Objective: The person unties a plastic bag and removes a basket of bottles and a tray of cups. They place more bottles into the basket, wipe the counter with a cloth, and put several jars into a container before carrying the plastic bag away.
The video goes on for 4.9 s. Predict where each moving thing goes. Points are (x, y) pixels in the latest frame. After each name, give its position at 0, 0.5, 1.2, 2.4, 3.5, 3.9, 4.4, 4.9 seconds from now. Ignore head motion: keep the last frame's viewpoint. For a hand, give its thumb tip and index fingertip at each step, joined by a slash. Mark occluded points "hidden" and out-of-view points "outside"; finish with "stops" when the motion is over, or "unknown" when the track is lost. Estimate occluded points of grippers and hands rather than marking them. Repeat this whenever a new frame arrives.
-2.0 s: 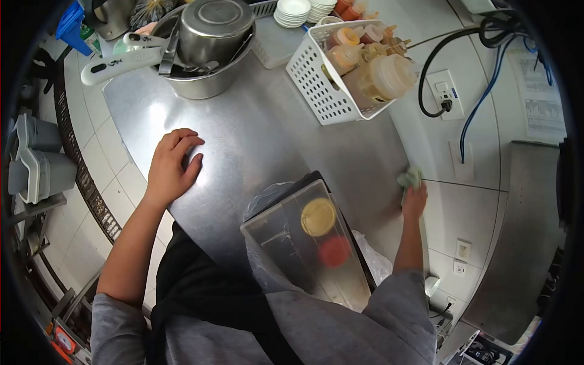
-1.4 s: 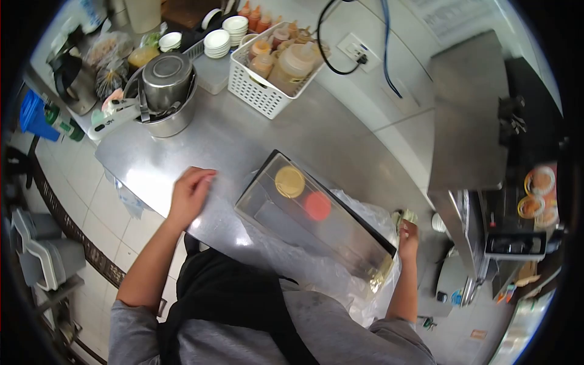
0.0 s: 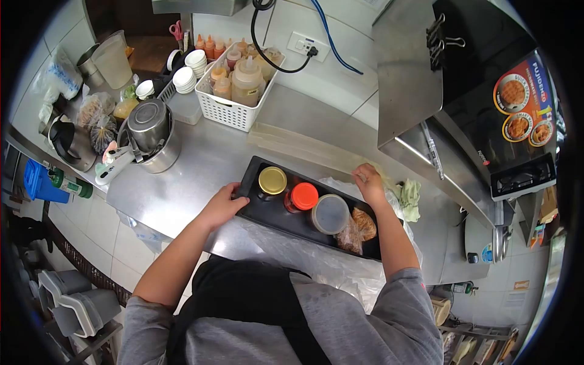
long clear plastic tray cover: (306, 149) (321, 159) (321, 159) (321, 159) (321, 159) (309, 173) (323, 145) (323, 123)
long black tray: (310, 210) (319, 213) (300, 223) (294, 189) (321, 152) (326, 151) (331, 129) (335, 114)
large clear plastic bag: (338, 265) (338, 265) (398, 252) (370, 256) stops
glass jar of dark sauce: (271, 184) (272, 183) (244, 186) (206, 154) (283, 129) (284, 128) (293, 101) (299, 85)
gold metal jar lid: (272, 179) (273, 179) (245, 181) (204, 148) (283, 124) (285, 124) (294, 96) (301, 80)
glass jar of red oil: (301, 200) (303, 199) (278, 206) (257, 166) (310, 139) (310, 138) (315, 113) (318, 97)
red jar lid: (304, 195) (305, 196) (279, 202) (256, 159) (313, 135) (314, 134) (319, 109) (323, 93)
round plastic tub of dark sauce: (328, 216) (330, 216) (304, 224) (306, 179) (336, 153) (337, 151) (339, 130) (341, 113)
round translucent tub lid: (330, 214) (332, 213) (306, 223) (309, 175) (337, 148) (337, 147) (339, 125) (342, 108)
small bag of pinkish-brown food: (349, 237) (353, 235) (331, 249) (350, 202) (357, 167) (357, 164) (357, 143) (359, 126)
small bag of orange-brown food: (364, 223) (368, 223) (351, 240) (367, 181) (367, 159) (366, 157) (366, 139) (367, 125)
left hand: (248, 199)/(243, 184) (250, 205)/(244, 193) (219, 207)/(221, 194) (176, 197)/(176, 176) (266, 143)/(259, 139) (267, 155)/(267, 167) (285, 116)/(284, 127) (281, 103)/(280, 112)
right hand: (353, 176)/(354, 168) (355, 273)/(374, 255) (418, 286)/(420, 275) (407, 212)/(404, 221) (398, 185)/(395, 186) (404, 186)/(392, 185) (405, 169)/(399, 172) (404, 151)/(394, 159)

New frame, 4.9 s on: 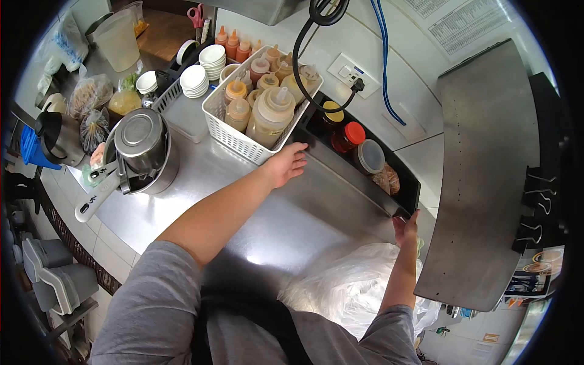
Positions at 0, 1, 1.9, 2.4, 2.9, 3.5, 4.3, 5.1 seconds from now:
long clear plastic tray cover: (349, 176) (339, 184) stops
large clear plastic bag: (351, 287) (267, 248) (149, 254) (107, 311) (104, 263) (100, 224) (88, 223) (88, 223)
glass jar of red oil: (349, 138) (347, 139) (347, 139) (347, 139) (351, 136) (292, 193) (230, 236) (223, 228)
red jar lid: (354, 133) (353, 134) (353, 134) (353, 134) (354, 131) (302, 192) (233, 230) (212, 194)
left hand: (306, 142)/(301, 145) (155, 280)/(159, 267) (102, 297)/(108, 288) (124, 305)/(119, 296) (126, 298)/(123, 264) (161, 265)/(165, 254) (212, 244)/(234, 224) (207, 210)/(203, 164)
right hand: (419, 210)/(406, 212) (244, 336)/(258, 311) (107, 310)/(95, 297) (345, 146)/(356, 137) (339, 137)/(367, 122) (277, 209)/(314, 167) (204, 241)/(246, 216) (324, 127)/(353, 120)

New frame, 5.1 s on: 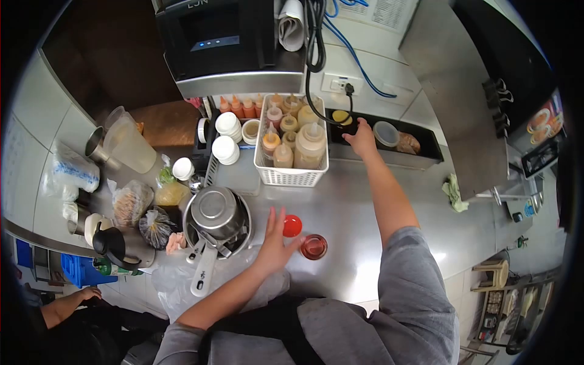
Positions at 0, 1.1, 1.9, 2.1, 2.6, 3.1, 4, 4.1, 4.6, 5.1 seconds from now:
glass jar of dark sauce: (341, 122) (359, 251) (332, 290) (338, 288) (330, 279) (330, 277) stops
gold metal jar lid: (341, 117) (360, 249) (334, 289) (342, 290) (286, 254) (274, 249) (318, 210) (347, 178) (341, 142) (338, 141)
red jar lid: (291, 225) (291, 225) (291, 225) (291, 225) (291, 225) (291, 225) (326, 185) (355, 158) (354, 140) (354, 141)
round translucent tub lid: (386, 133) (386, 133) (386, 133) (386, 133) (386, 133) (386, 133) (386, 133) (386, 133) (386, 133) (388, 121)
left hand: (299, 236)/(277, 206) (326, 273)/(331, 266) (331, 299)/(338, 278) (341, 299)/(339, 276) (281, 248)/(291, 251) (267, 238)/(278, 241) (248, 286)/(251, 272) (248, 283)/(252, 270) (258, 279)/(258, 265) (263, 281)/(268, 265)
right hand: (343, 133)/(359, 116) (351, 263)/(368, 235) (315, 293)/(341, 272) (314, 298)/(338, 275) (319, 287)/(342, 267) (304, 271)/(307, 253) (331, 196)/(332, 192) (357, 169)/(359, 162) (350, 134)/(359, 125) (382, 132)/(396, 104)

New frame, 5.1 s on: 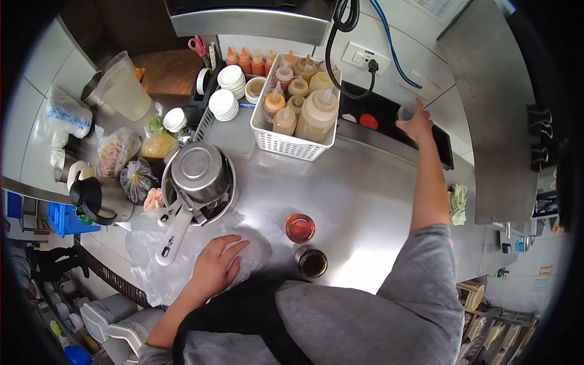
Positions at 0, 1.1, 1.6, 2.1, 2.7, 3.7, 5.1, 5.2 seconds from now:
large clear plastic bag: (187, 255) (187, 255) (187, 255) (187, 255) (164, 268) (99, 325) hidden hidden
round plastic tub of dark sauce: (407, 115) (236, 255) (249, 251) (245, 234) (204, 259) hidden hidden hidden
round translucent tub lid: (408, 111) (243, 248) (281, 290) (271, 261) (245, 279) hidden hidden hidden
left hand: (238, 258)/(246, 241) (247, 270)/(229, 231) (256, 266)/(242, 222) (249, 243)/(229, 212) (181, 288)/(176, 290) (96, 350)/(72, 339) unknown
right hand: (399, 121)/(420, 96) (249, 267)/(244, 224) (304, 285)/(287, 267) (281, 270)/(279, 262) (227, 302)/(216, 280) (89, 314)/(90, 315) (22, 198)/(18, 193) unknown

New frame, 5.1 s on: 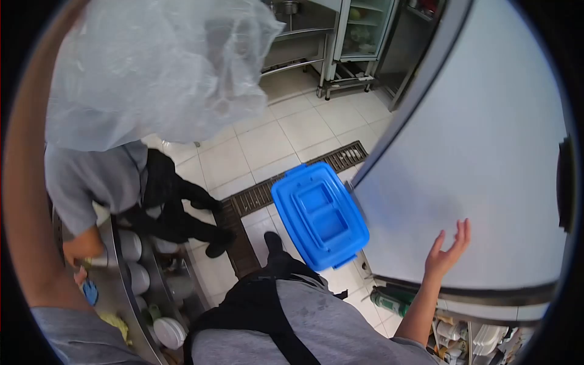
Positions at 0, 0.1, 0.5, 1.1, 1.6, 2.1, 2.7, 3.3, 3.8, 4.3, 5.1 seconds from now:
large clear plastic bag: (155, 73) (150, 59) (121, 55) (90, 104) (68, 145) (49, 173) (59, 109) (77, 119) (87, 97) (93, 82) (103, 66)
right hand: (442, 231)/(460, 217) (449, 168)/(465, 158) (395, 18)/(417, 15) outside (181, 14)/(181, 7) (128, 50)/(127, 44) (103, 74)/(101, 71) (89, 94)/(89, 97) (89, 85)/(91, 82) (91, 73)/(92, 74) (97, 61)/(97, 63)

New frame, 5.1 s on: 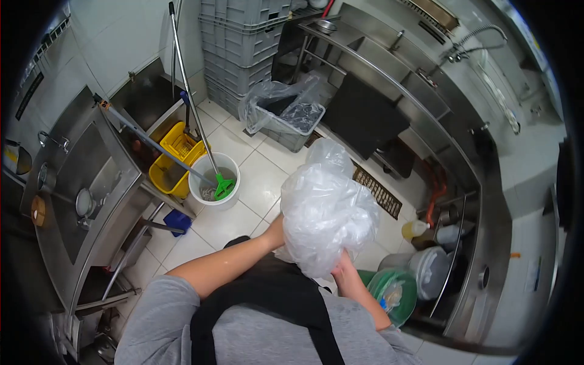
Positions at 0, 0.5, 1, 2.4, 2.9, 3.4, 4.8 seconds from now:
large clear plastic bag: (327, 210) (312, 126) (290, 112) hidden hidden hidden hidden
left hand: (306, 227)/(308, 206) (307, 130)/(312, 126) (254, 104)/(240, 109) (322, 310)/(321, 307) (306, 331)/(308, 329) outside/(290, 364) unknown
right hand: (335, 241)/(323, 229) (320, 128)/(317, 129) (293, 104)/(294, 106) (270, 176)/(266, 174) (159, 269)/(155, 264) outside outside

